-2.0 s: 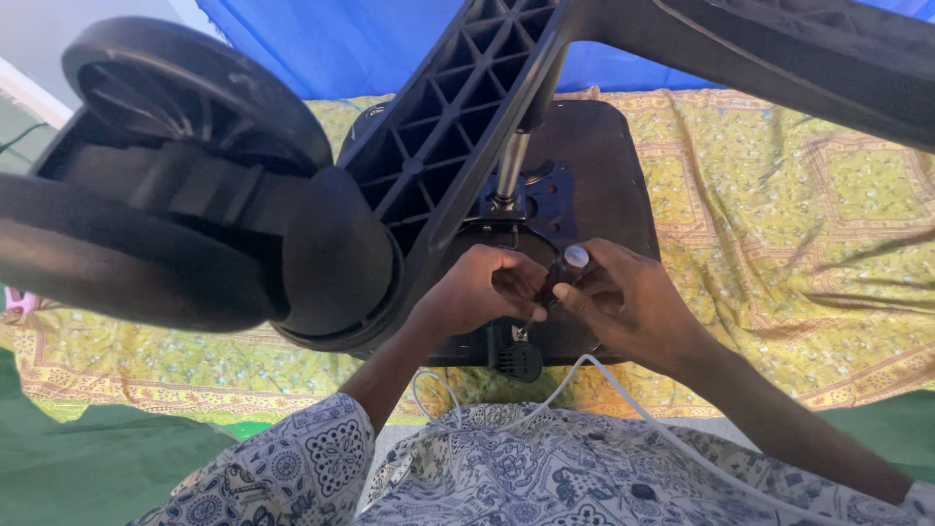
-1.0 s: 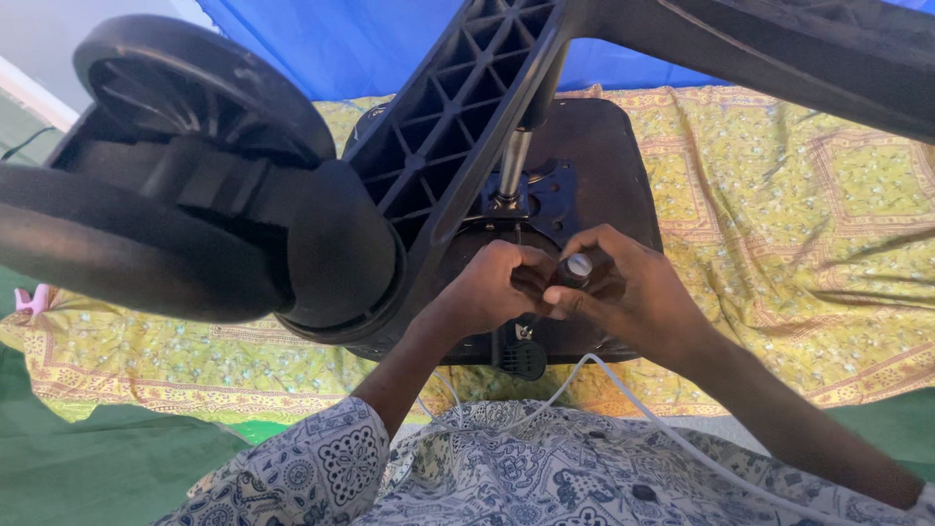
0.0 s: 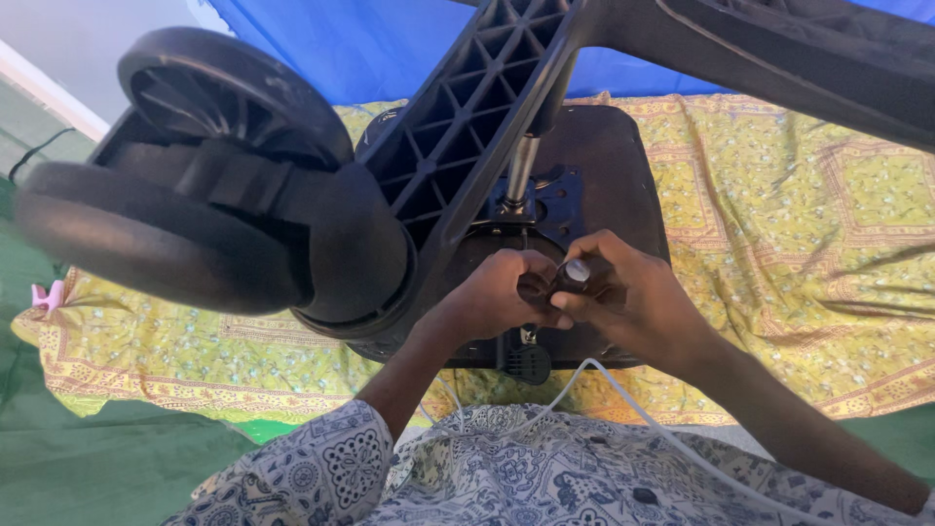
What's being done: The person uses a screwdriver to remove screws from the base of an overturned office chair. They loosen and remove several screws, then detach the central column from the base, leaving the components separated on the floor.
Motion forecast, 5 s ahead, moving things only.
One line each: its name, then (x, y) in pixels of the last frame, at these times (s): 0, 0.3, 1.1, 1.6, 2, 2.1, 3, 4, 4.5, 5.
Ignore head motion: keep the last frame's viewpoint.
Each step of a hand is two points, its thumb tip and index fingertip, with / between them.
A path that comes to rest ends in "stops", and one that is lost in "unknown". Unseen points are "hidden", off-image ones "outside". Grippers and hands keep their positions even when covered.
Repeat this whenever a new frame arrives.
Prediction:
dark-handled screwdriver with silver cap: (562, 288) (556, 291) (570, 291) (574, 293) (566, 296) (566, 298) (595, 293) (572, 289) (569, 296) (552, 290)
left hand: (565, 327)/(560, 294) (552, 322)/(559, 303) (568, 328)/(561, 299) (570, 327)/(566, 299) (561, 315)/(571, 300) (553, 316)/(564, 298) (529, 336)/(526, 326) (518, 332)/(516, 319) (520, 345)/(525, 316) (553, 325)/(552, 312)
right hand: (563, 301)/(570, 264) (566, 309)/(555, 270) (570, 302)/(591, 280) (566, 306)/(584, 280) (568, 318)/(566, 278) (574, 314)/(572, 284) (580, 285)/(623, 282) (555, 299)/(575, 278) (558, 309)/(582, 285) (549, 302)/(540, 269)

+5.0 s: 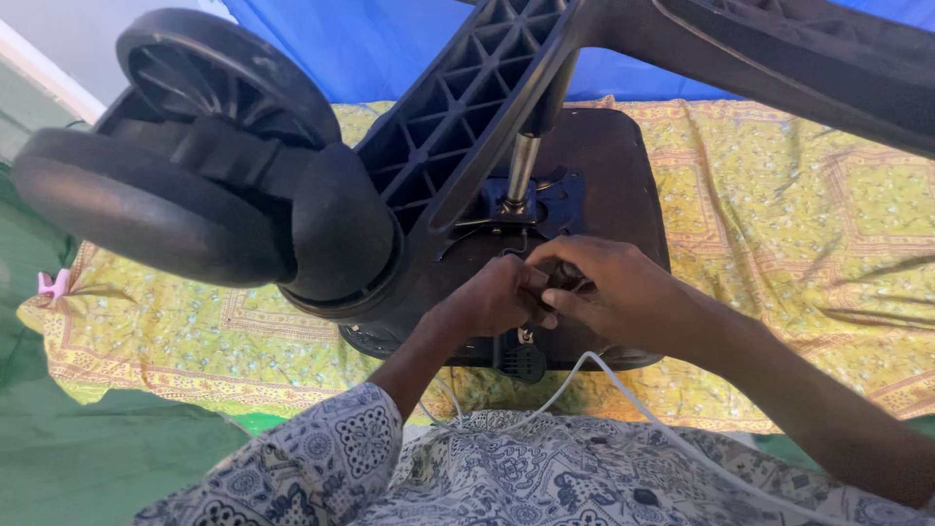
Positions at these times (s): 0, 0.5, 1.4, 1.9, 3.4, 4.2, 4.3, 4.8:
dark-handled screwdriver with silver cap: (551, 288) (549, 286) (558, 292) (551, 302) (571, 326) (579, 318) (576, 316) (561, 320)
left hand: (551, 324)/(551, 310) (549, 325)/(537, 296) (549, 333)/(539, 305) (539, 332)/(539, 302) (533, 347)/(523, 329) (533, 349)/(527, 335) (533, 348)/(529, 330) (506, 321)/(511, 298)
right hand: (546, 300)/(538, 267) (547, 297)/(546, 275) (547, 303)/(592, 294) (555, 323)/(539, 288) (565, 352)/(569, 326) (582, 324)/(579, 320) (583, 319)/(576, 315) (561, 306)/(579, 326)

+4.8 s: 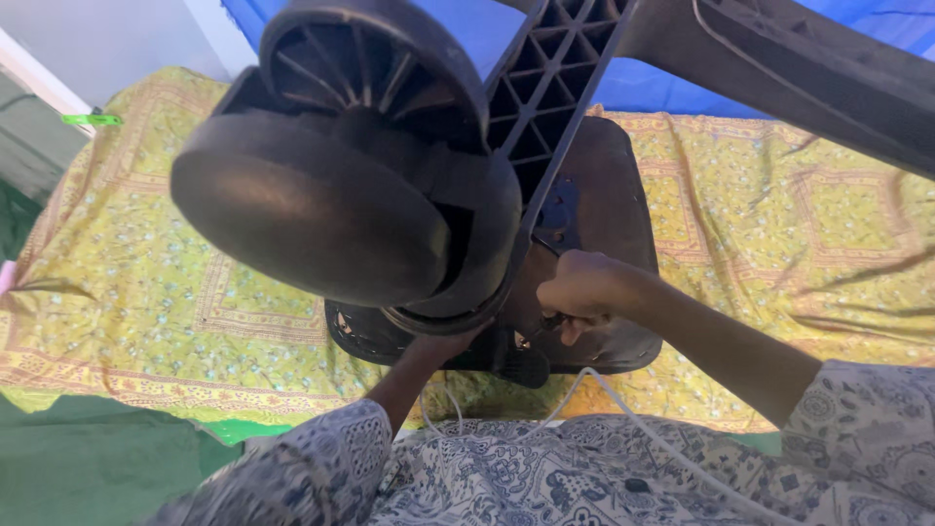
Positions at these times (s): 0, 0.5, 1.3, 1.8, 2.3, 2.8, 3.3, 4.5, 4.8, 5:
dark-handled screwdriver with silver cap: (554, 319) (551, 315) (549, 294) (553, 299) (538, 302) (548, 298) (553, 302) (540, 305) (551, 306) (554, 302)
left hand: (496, 319)/(502, 297) (570, 336)/(563, 312) (548, 339)/(554, 312) (534, 336)/(538, 312) (523, 327)/(516, 303) (539, 329)/(547, 307) (542, 340)/(531, 316) (527, 329)/(526, 304) (534, 342)/(546, 315) (543, 341)/(539, 311)
right hand: (554, 305)/(571, 325) (544, 305)/(563, 324) (571, 311)/(559, 282) (545, 309)/(583, 301) (547, 323)/(524, 293) (558, 317)/(574, 297) (540, 308)/(585, 306) (556, 327)/(536, 295) (550, 312)/(582, 299) (537, 305)/(589, 303)

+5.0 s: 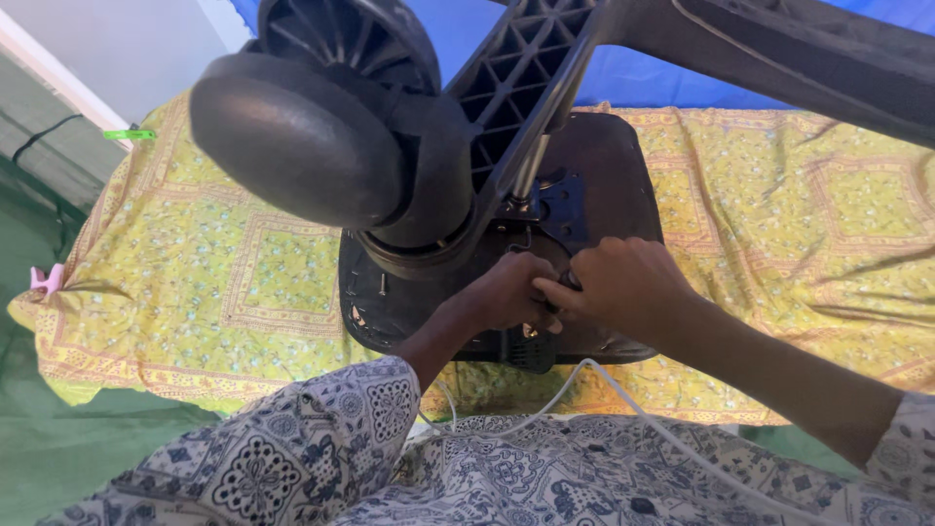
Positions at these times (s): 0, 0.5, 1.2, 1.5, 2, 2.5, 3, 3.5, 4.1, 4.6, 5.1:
dark-handled screwdriver with silver cap: (561, 291) (546, 288) (545, 287) (545, 276) (542, 278) (546, 275) (547, 277) (543, 275) (546, 273) (550, 276) (546, 283)
left hand: (551, 330)/(547, 300) (539, 312)/(562, 288) (533, 313)/(538, 281) (544, 318)/(546, 293) (534, 311)/(541, 288) (543, 310)/(544, 286) (548, 322)/(538, 296) (543, 315)/(541, 289) (537, 311)/(551, 282) (540, 312)/(540, 286) (543, 325)/(537, 299)
right hand: (544, 292)/(595, 290) (533, 285)/(562, 267) (566, 297)/(535, 272) (549, 283)/(543, 253) (547, 290)/(530, 265) (543, 298)/(534, 252) (526, 292)/(547, 262) (535, 293)/(548, 257) (544, 284)/(539, 253) (553, 293)/(544, 256) (537, 299)/(540, 269)

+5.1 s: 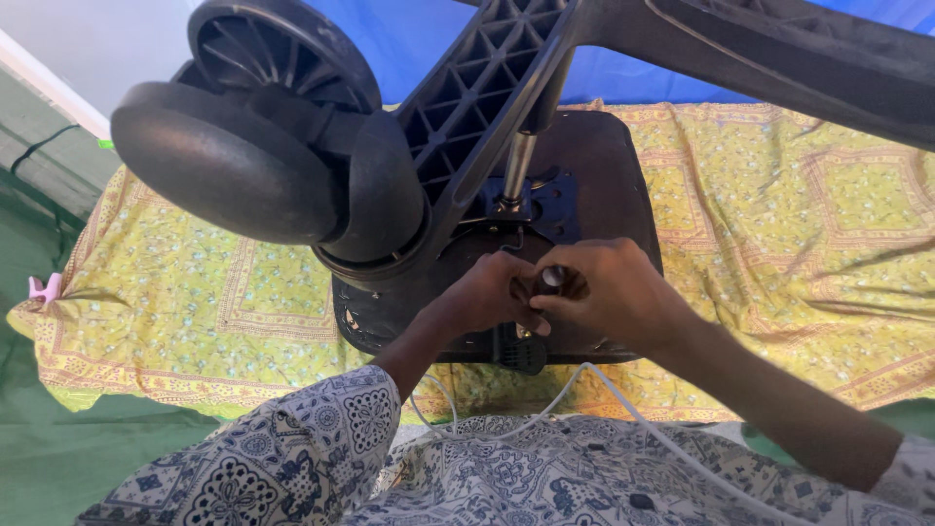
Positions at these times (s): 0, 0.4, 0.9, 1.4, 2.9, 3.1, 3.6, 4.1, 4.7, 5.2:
left hand: (543, 331)/(537, 305) (542, 319)/(549, 294) (550, 325)/(537, 301) (547, 325)/(553, 294) (539, 332)/(543, 297) (543, 320)/(549, 288) (551, 333)/(556, 297) (541, 325)/(548, 296) (534, 322)/(540, 302) (546, 320)/(542, 294)
right hand: (536, 307)/(539, 276) (544, 314)/(526, 269) (541, 297)/(580, 276) (534, 297)/(545, 264) (542, 302)/(558, 261) (539, 305)/(563, 262) (544, 295)/(547, 269) (551, 310)/(534, 277) (552, 311)/(535, 285) (540, 304)/(562, 266)

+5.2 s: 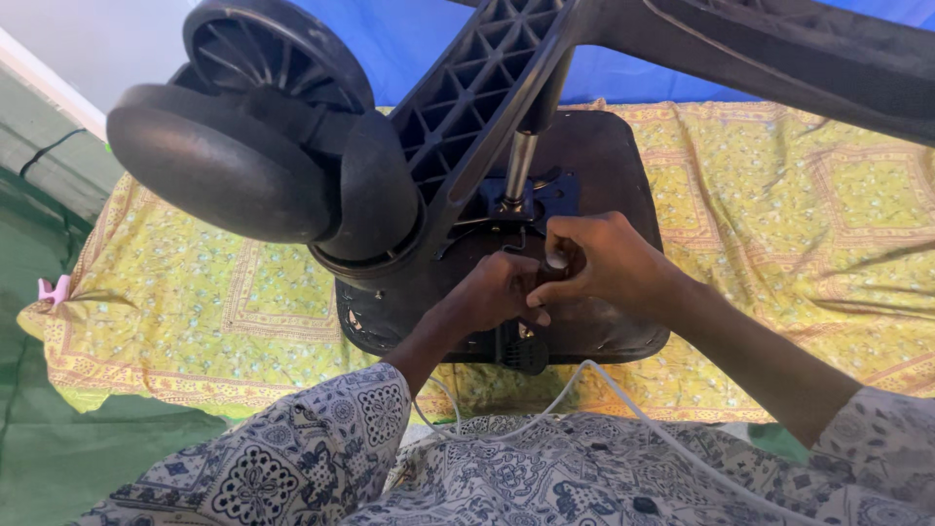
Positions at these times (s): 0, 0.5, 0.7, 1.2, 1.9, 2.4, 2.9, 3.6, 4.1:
dark-handled screwdriver with silver cap: (548, 278) (528, 293) (536, 290) (545, 294) (561, 294) (579, 272) (590, 276) (589, 285) (576, 282)
left hand: (547, 319)/(544, 293) (526, 324)/(535, 295) (533, 327)/(540, 299) (536, 324)/(545, 302) (515, 339)/(535, 311) (516, 323)/(514, 310) (522, 333)/(516, 320) (518, 324)/(518, 326) (519, 325)/(520, 325)
right hand: (541, 302)/(564, 264) (546, 301)/(525, 268) (543, 303)/(524, 265) (546, 313)/(528, 273) (548, 317)/(559, 287) (555, 285)/(584, 266) (574, 285)/(605, 266) (570, 299)/(586, 273) (565, 301)/(556, 258)

